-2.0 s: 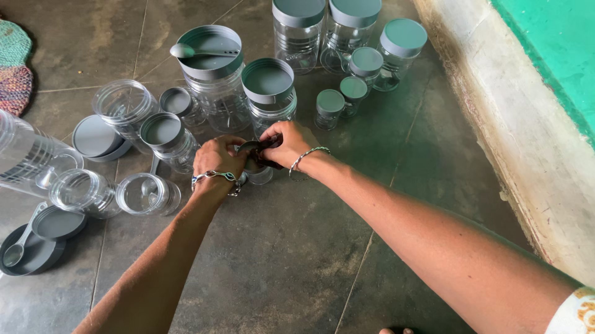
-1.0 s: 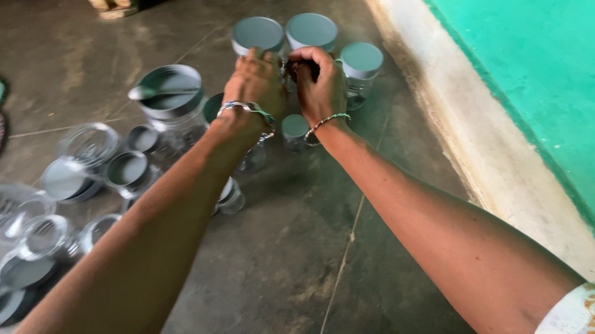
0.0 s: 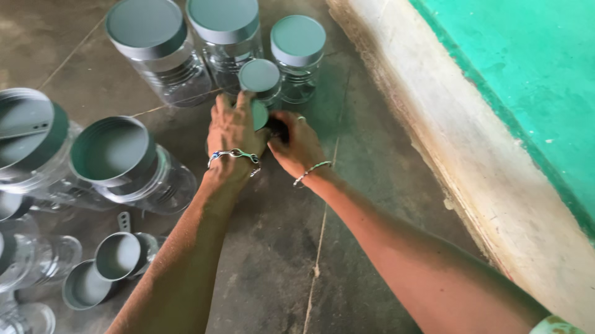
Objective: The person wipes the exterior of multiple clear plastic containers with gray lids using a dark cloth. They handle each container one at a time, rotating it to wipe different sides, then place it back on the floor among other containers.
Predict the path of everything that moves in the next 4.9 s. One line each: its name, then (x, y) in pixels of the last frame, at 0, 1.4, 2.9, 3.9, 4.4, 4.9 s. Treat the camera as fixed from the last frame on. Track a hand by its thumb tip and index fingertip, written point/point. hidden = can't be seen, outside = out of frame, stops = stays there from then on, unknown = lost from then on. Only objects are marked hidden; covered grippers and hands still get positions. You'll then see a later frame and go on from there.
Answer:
dark cloth: (277, 129) (99, 159) hidden (214, 196) (116, 197) (80, 214)
small clear plastic jar: (256, 128) (57, 195) (191, 237) (202, 271) stops
small gray lid: (258, 114) (36, 184) (164, 219) (152, 199) (101, 194) (70, 192)
left hand: (267, 135)/(248, 94) (48, 107)/(43, 152) (190, 213)/(177, 219) (177, 192)/(142, 187) (62, 171)/(141, 183) (29, 155)/(117, 178)
right hand: (272, 136)/(269, 115) (96, 209)/(75, 152) (193, 263)/(202, 196) (200, 222)/(206, 176) (123, 212)/(114, 186) (73, 230)/(57, 199)

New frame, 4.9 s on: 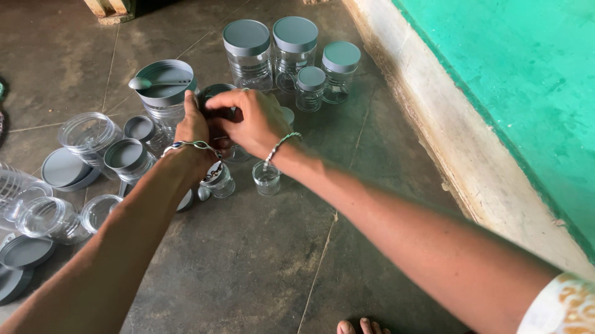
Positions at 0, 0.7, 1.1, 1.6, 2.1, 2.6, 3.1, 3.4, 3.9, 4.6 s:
dark cloth: (219, 113) (219, 103) (217, 101) (207, 91) (194, 97) (234, 84) (244, 86) (221, 77) (217, 84) (202, 86)
small gray lid: (205, 111) (206, 101) (209, 101) (193, 98) (211, 102) (228, 105) (236, 85) (219, 93) (217, 100) (201, 97)
left hand: (183, 91)/(221, 117) (185, 77)/(217, 100) (190, 77)/(215, 105) (176, 65)/(200, 96) (192, 83)/(207, 108) (215, 86)/(225, 90) (237, 100)/(236, 88) (238, 102)/(227, 90) (230, 104)/(216, 98) (218, 90)/(203, 84)
right hand: (215, 121)/(212, 102) (215, 114)/(205, 100) (237, 98)/(228, 91) (210, 91)/(203, 89) (206, 117)/(202, 92) (236, 83)/(231, 73) (247, 61)/(243, 72) (223, 73)/(218, 66) (213, 76)/(217, 72) (211, 86)/(209, 75)

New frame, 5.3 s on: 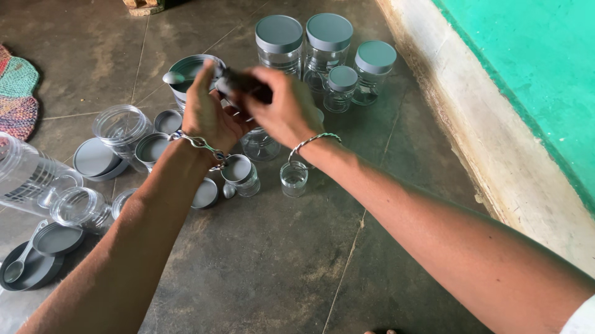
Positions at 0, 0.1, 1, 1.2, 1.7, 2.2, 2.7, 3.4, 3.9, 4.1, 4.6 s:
dark cloth: (247, 87) (230, 97) (237, 95) (251, 119) (283, 165) (290, 152) (299, 139) (301, 106) (245, 79) (231, 92) (271, 91)
small clear plastic jar: (294, 180) (294, 180) (294, 180) (294, 180) (289, 173) (292, 163) (300, 147) (300, 139) (248, 116) (242, 128) (274, 110)
small gray lid: (223, 85) (223, 105) hidden hidden (267, 161) (266, 158) (279, 171) stops
left hand: (208, 69)/(246, 83) (213, 65)/(246, 80) (216, 63)/(237, 96) (229, 81)/(226, 93) (268, 149)/(275, 143) (260, 145)/(254, 143) (272, 159)/(269, 151) (288, 166)/(274, 110) (254, 99)/(245, 115) (245, 96)/(254, 92) (262, 69)/(261, 94)
right hand: (235, 93)/(240, 75) (234, 97)/(229, 93) (245, 95)/(242, 84) (250, 109)/(241, 110) (281, 184)/(290, 172) (286, 174)/(291, 143) (292, 160)/(301, 130) (282, 121)/(278, 111) (265, 91)/(250, 70) (254, 144)/(236, 75) (259, 126)/(271, 86)

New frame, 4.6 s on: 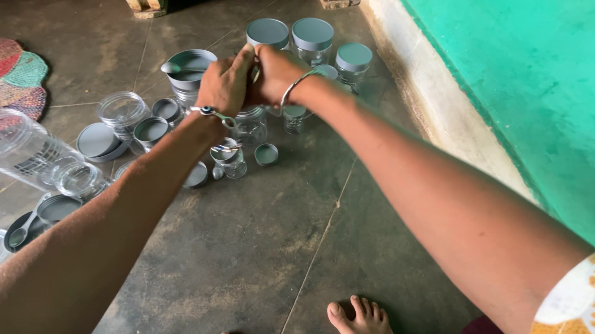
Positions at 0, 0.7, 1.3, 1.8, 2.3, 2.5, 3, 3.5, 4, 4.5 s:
dark cloth: (254, 72) (211, 75) (225, 62) (218, 82) (221, 86) (204, 108) (200, 79) (226, 76) (275, 120) (274, 136)
small clear plastic jar: (251, 79) (209, 71) (207, 74) (214, 82) (211, 79) (212, 86) (219, 63) (228, 76) (264, 116) (267, 135)
left hand: (246, 53)/(247, 78) (198, 46)/(200, 72) (227, 75)/(211, 76) (228, 112)/(218, 59) (206, 64)/(214, 62) (200, 59)/(218, 86) (193, 38)/(215, 76) (211, 51)/(224, 68) (243, 117)/(237, 108) (255, 146)/(254, 125)
right hand: (242, 102)/(255, 70) (217, 95)/(216, 48) (228, 88)/(224, 47) (239, 110)/(222, 82) (219, 53)/(205, 78) (200, 116)/(211, 103) (202, 54)/(202, 82) (231, 54)/(220, 69) (264, 128)/(269, 117) (270, 147)/(271, 139)

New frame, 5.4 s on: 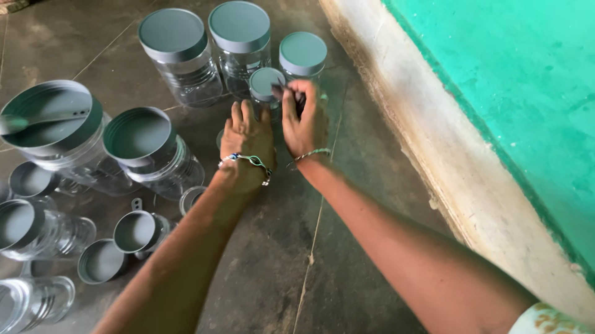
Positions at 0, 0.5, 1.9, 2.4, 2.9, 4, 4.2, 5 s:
dark cloth: (292, 97) (284, 115) (207, 142) (208, 163) (225, 157) (232, 113) (180, 144) (164, 152)
small clear plastic jar: hidden hidden (171, 140) (183, 162) (209, 163) (259, 184) stops
small gray lid: (224, 140) hidden (140, 137) (162, 158) (183, 150) (208, 154) (177, 153) (154, 149)
medium gray lid: (139, 136) (139, 136) (139, 136) (139, 136) (162, 112) (177, 124) stops
left hand: (272, 149)/(267, 104) (249, 156)/(249, 121) (170, 140)/(181, 112) (175, 174)/(153, 130) (210, 137)/(181, 147) (186, 135)/(219, 145) (162, 124)/(187, 133) (128, 118)/(167, 138)
right hand: (287, 90)/(293, 85) (286, 110)/(283, 104) (196, 182)/(185, 132) (200, 184)/(203, 137) (203, 181)/(221, 131) (254, 116)/(242, 108) (191, 148)/(183, 135) (176, 154)/(167, 143)

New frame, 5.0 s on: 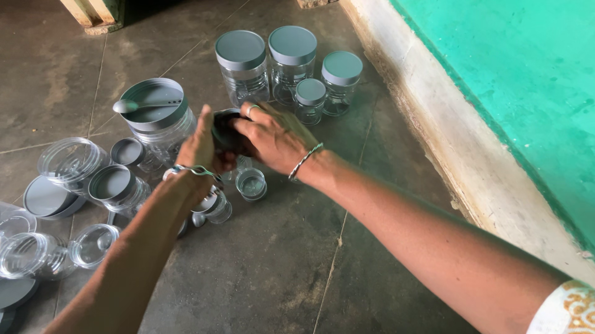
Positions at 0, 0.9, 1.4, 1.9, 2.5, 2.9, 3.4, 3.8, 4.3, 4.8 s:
dark cloth: (232, 133) (253, 101) (241, 101) (274, 125) (293, 162) (305, 146) (288, 135) (227, 105) (255, 138) (270, 107)
small clear plastic jar: (304, 164) (304, 164) (304, 164) (304, 164) (291, 165) (292, 147) (277, 138) (236, 148) (238, 121) (258, 154)
small gray lid: (221, 133) (210, 132) (234, 121) (257, 129) (279, 181) (285, 195) stops
left hand: (206, 106)/(229, 127) (194, 114)/(205, 127) (217, 112)/(228, 112) (257, 139)/(253, 125) (269, 199)/(275, 194) (295, 178)/(292, 143) (278, 149)/(265, 139) (240, 124)/(240, 136) (211, 82)/(223, 92) (268, 126)/(249, 117)
right hand: (241, 135)/(236, 126) (247, 91)/(245, 83) (247, 105)/(243, 96) (276, 110)/(268, 107) (289, 166)/(297, 154) (299, 146)/(299, 142) (281, 120)/(276, 129) (243, 164)/(241, 107) (232, 139)/(228, 136) (275, 94)/(273, 99)

